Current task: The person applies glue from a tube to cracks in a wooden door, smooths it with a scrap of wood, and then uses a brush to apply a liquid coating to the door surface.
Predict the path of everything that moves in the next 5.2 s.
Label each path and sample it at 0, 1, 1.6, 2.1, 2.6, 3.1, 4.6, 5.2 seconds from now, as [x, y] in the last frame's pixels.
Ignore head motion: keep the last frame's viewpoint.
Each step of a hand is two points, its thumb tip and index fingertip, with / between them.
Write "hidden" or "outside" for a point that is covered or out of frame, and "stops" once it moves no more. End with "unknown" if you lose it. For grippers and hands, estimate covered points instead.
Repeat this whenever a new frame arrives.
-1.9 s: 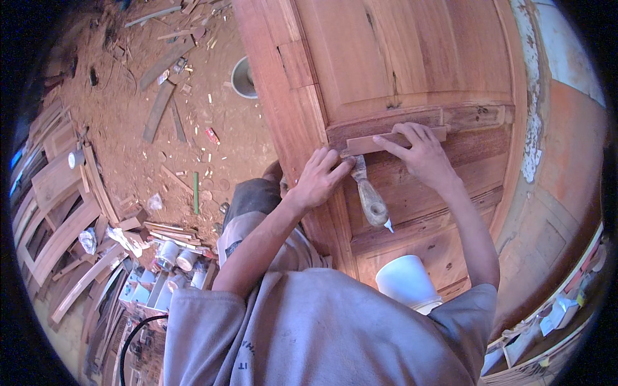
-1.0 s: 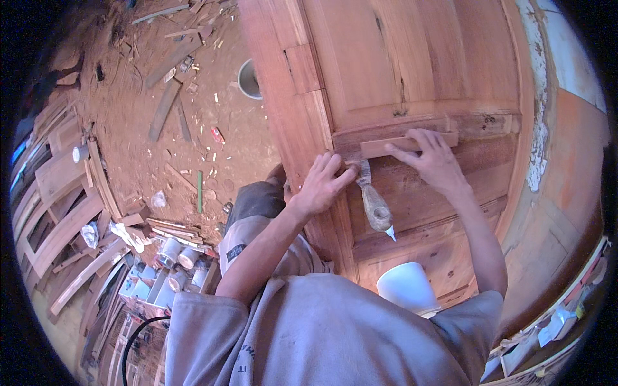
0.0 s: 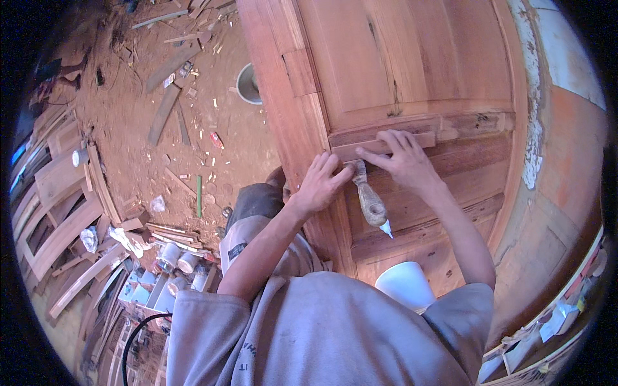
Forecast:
flat wooden strip: [383, 147] [394, 143] [425, 140] [447, 161] stops
putty knife with worn handle: [368, 195] [368, 195] [368, 195] [367, 192] [366, 190] [370, 181] [335, 227] [338, 230]
small white glue bottle: [385, 228] [385, 228] [385, 228] [385, 228] [385, 228] [385, 228] [385, 228] [374, 211]
left hand: [342, 180]/[351, 168] [341, 179]/[351, 167] [342, 177]/[351, 165] [344, 174]/[350, 165] [336, 172]/[324, 152] [299, 146]/[275, 133] [291, 142]/[272, 129] [240, 147]/[242, 148]
right hand: [391, 160]/[364, 152] [398, 157]/[372, 149] [433, 156]/[413, 139] [366, 195]/[378, 167] [357, 180]/[366, 174] [353, 169]/[358, 165] [334, 240]/[349, 236] [376, 203]/[383, 195]

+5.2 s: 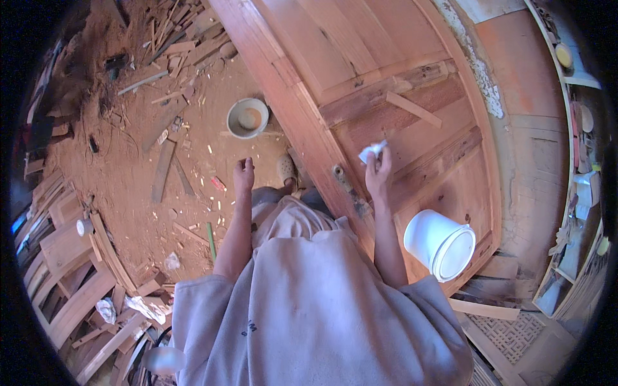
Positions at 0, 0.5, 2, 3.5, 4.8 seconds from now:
small white glue bottle: [372, 152] [369, 134] [359, 123] stops
left hand: [248, 158]/[249, 161] [246, 175]/[246, 176] stops
right hand: [372, 152]/[375, 146] [367, 133]/[364, 133] [358, 121]/[357, 123] [360, 121]/[358, 123] [364, 119]/[362, 121]

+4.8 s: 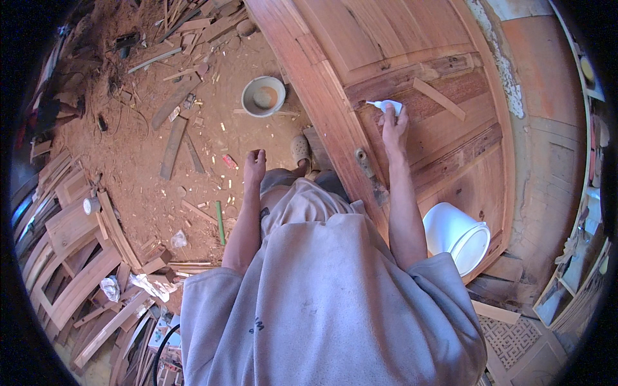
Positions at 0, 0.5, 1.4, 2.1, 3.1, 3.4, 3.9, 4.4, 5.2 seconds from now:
flat wooden strip: [439, 98] [439, 98] [439, 98] [439, 98] [439, 98] [439, 98] [439, 98] [440, 101] [430, 170]
small white glue bottle: [388, 107] [389, 107] [394, 108] [320, 154] [293, 202] [278, 160] [229, 58] [267, 21] [326, 61]
left hand: [261, 150]/[261, 152] [262, 150]/[260, 152] [262, 150]/[261, 152] [332, 166]/[333, 154] [305, 204]/[308, 194] [287, 160]/[293, 156] [238, 55]/[244, 55] [281, 23]/[285, 23] [334, 66]/[334, 65]
right hand: [388, 103]/[386, 105] [389, 104]/[387, 106] [397, 111]/[391, 109] [332, 166]/[321, 158] [373, 220]/[388, 208] [385, 195]/[392, 191] [399, 147]/[404, 147] [414, 86]/[424, 93] [399, 182]/[413, 188]

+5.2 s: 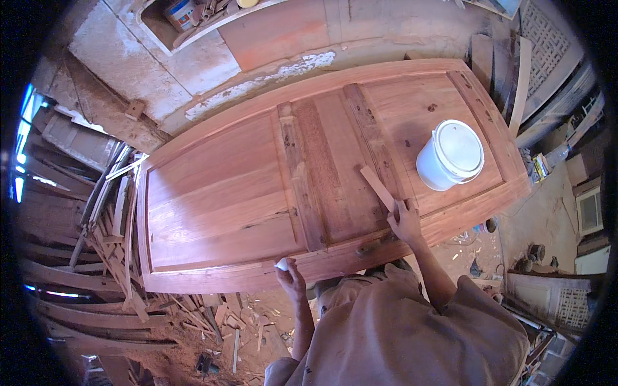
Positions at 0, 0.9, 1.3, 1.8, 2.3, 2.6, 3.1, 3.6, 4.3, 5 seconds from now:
flat wooden strip: [380, 190] hidden hidden hidden [270, 266] [260, 244] [256, 218] stops
putty knife with worn handle: [375, 245] [375, 245] [368, 240] [360, 232] [352, 225] [365, 208] [381, 201] [367, 207] stops
small white glue bottle: [283, 264] [369, 314] [389, 275] [347, 273] [247, 266] [240, 248] [241, 222] [324, 202] [277, 22] hidden
left hand: [288, 260]/[287, 258] [376, 308]/[369, 306] [396, 273]/[389, 268] [351, 278]/[340, 272] [250, 261]/[248, 265] [240, 241]/[240, 244] [241, 217]/[239, 218] [334, 211]/[321, 199] [262, 266]/[252, 266] [267, 270]/[262, 270]
right hand: [388, 215]/[396, 200] [396, 263]/[392, 252] [400, 273]/[397, 263] [363, 287]/[365, 266] [352, 239]/[364, 230] [368, 221]/[375, 219] [388, 216]/[390, 203] [316, 215]/[317, 207] [278, 23]/[281, 24] outside

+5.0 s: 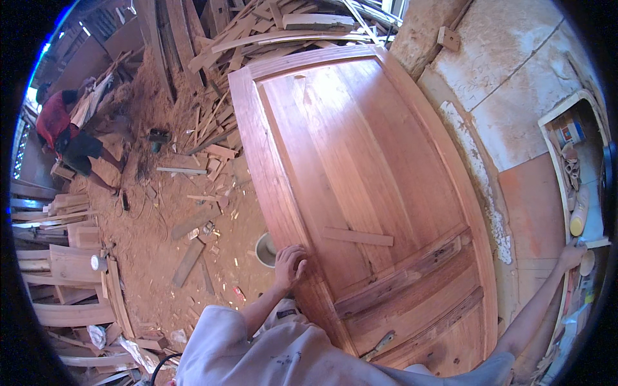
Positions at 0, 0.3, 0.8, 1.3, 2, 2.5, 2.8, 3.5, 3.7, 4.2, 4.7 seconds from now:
putty knife with worn handle: [380, 345] [380, 345] [380, 345] [380, 345] [379, 345] [379, 347] [367, 327] [261, 345] [231, 320] [154, 231] [213, 201]
left hand: [305, 261]/[303, 253] [306, 261]/[305, 253] [307, 261]/[306, 254] [311, 259]/[309, 254] [305, 258]/[304, 254] [307, 264]/[303, 256] [308, 338]/[310, 321] [243, 319]/[249, 317] [221, 294]/[225, 288] [151, 214]/[155, 204] [177, 198]/[181, 193]

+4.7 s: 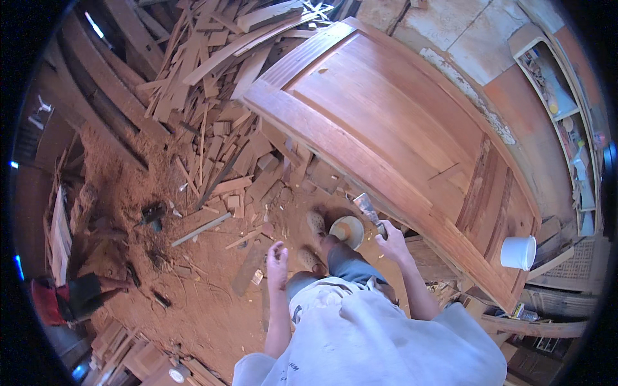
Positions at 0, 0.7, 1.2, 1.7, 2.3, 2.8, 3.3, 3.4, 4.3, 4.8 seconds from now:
putty knife with worn handle: [373, 215] [365, 105] [352, 71] [336, 58] [342, 55] [340, 57] [342, 65] [340, 63] [364, 92] [358, 177]
small lump of wood filler: [323, 70] [323, 70] [323, 70] [323, 70] [323, 70] [324, 70] [325, 70] [325, 69] [347, 99] [347, 170]
left hand: [285, 250]/[281, 243] [261, 111]/[252, 113] [283, 95]/[265, 90] [288, 97]/[265, 91] [332, 82]/[312, 72] [332, 81]/[318, 70] [333, 83]/[325, 72] [330, 81]/[321, 70] [277, 96]/[266, 95] [275, 95]/[258, 94]
right hand: [377, 237]/[378, 225] [370, 144]/[370, 135] [358, 111]/[355, 105] [342, 97]/[341, 90] [352, 85]/[343, 81] [343, 86]/[337, 79] [337, 90]/[334, 82] [338, 91]/[334, 81] [355, 126]/[361, 118] [345, 201]/[352, 200]

